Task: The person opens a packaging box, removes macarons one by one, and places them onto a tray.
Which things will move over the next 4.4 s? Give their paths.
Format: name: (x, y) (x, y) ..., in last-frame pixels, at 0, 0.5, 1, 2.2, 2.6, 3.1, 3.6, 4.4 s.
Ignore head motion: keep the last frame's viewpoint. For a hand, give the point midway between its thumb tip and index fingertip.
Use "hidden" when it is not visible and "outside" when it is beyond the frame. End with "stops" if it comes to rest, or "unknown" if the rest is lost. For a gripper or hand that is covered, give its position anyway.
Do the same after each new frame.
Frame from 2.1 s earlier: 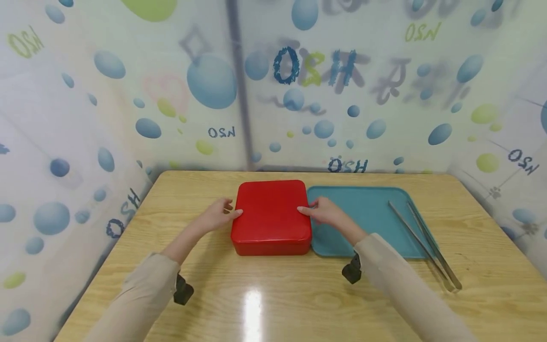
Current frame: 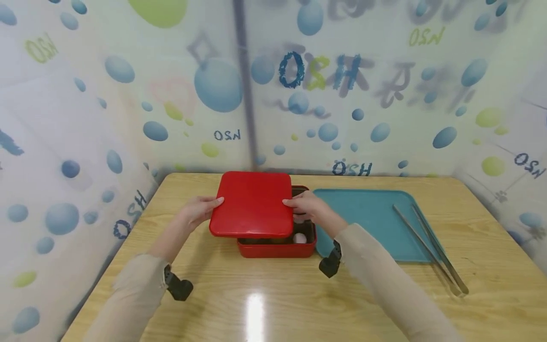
red square box lid: (254, 203) (215, 202) (194, 209) (192, 223) stops
right hand: (279, 202) (244, 201) (216, 207) (208, 227) (205, 229) (210, 215) (256, 196) (336, 196)

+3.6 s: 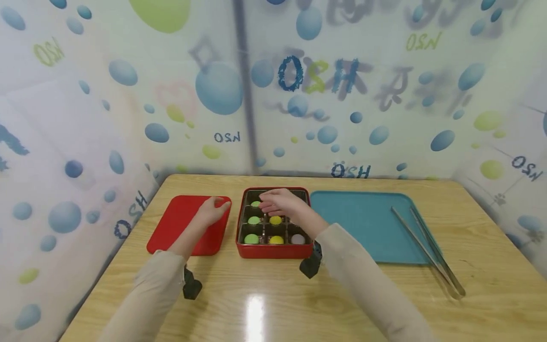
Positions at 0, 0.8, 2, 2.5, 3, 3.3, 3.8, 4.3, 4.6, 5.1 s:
metal tongs: (430, 253) (430, 253) hidden hidden (402, 230) (382, 218) (351, 201) (320, 187) (307, 187) (291, 182)
left hand: (220, 202) (239, 199) unknown
right hand: (255, 197) (335, 197) unknown

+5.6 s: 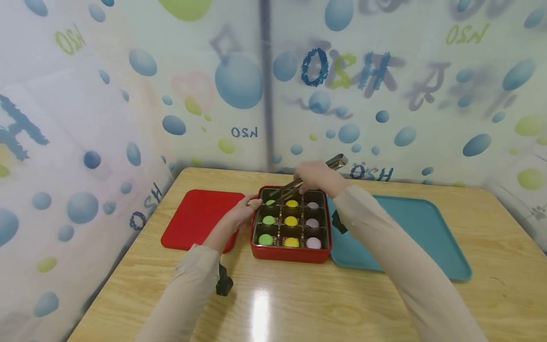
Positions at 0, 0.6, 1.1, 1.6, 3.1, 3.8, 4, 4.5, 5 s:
metal tongs: (307, 181) (300, 175) (298, 174) (302, 173) (390, 179) (388, 187) (388, 187) (393, 185) (381, 179)
green macaron: (270, 202) (270, 202) (270, 202) (270, 198) (340, 191) (344, 203) stops
right hand: (293, 187) (289, 183) (287, 184) (290, 183) (370, 182) (371, 191) (371, 192) (376, 189) (363, 183)

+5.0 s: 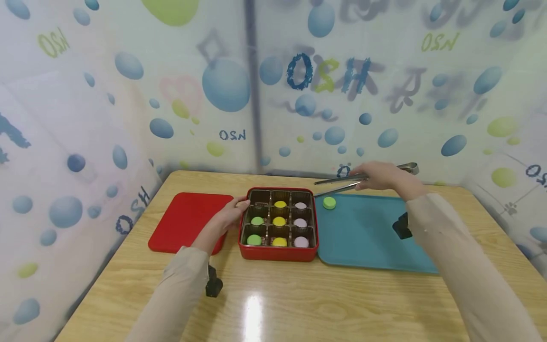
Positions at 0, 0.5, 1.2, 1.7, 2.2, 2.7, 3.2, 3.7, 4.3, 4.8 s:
metal tongs: (364, 179) (341, 178) (308, 187) (291, 189) (283, 188) (282, 191) (291, 187) (309, 180) (346, 175) (380, 179)
green macaron: (257, 221) (257, 221) (257, 221) (257, 221) (257, 221) (256, 220) (259, 214) (271, 204) (303, 195) (333, 195)
right hand: (347, 182) (326, 183) (295, 190) (278, 196) (273, 198) (270, 201) (277, 194) (295, 187) (330, 182) (362, 185)

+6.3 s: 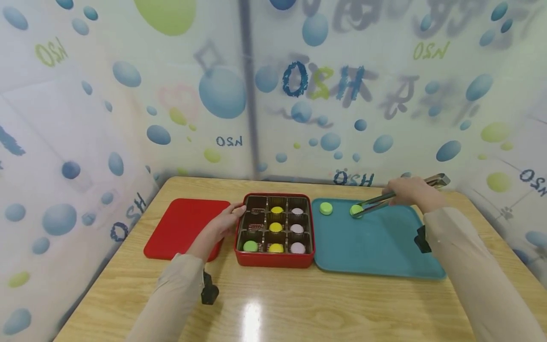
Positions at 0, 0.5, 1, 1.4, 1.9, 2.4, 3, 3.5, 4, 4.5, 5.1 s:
metal tongs: (399, 195) (400, 194) (388, 190) (374, 187) (348, 187) (317, 195) (288, 208) (276, 209) (271, 211) (275, 211) (294, 199)
green macaron: (250, 246) (250, 246) (250, 246) (250, 246) (250, 246) (250, 246) (250, 246) (250, 246) (250, 246) (249, 245) (256, 229)
right hand: (382, 201) (382, 199) (370, 195) (358, 191) (333, 191) (305, 202) (278, 214) (267, 216) (261, 216) (264, 218) (283, 207)

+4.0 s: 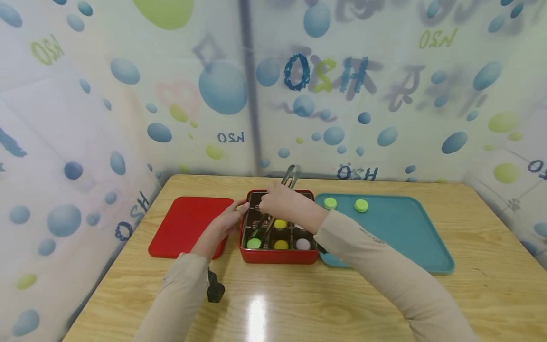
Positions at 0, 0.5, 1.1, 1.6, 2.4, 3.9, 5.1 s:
metal tongs: (275, 208) (279, 208) (298, 196) (334, 188) (389, 186) (446, 202) (378, 181)
green macaron: (254, 244) (254, 242) (260, 227) (287, 214) (334, 203) (391, 209) (392, 210)
right hand: (265, 214) (268, 215) (287, 204) (319, 197) (370, 192) (429, 206) (363, 185)

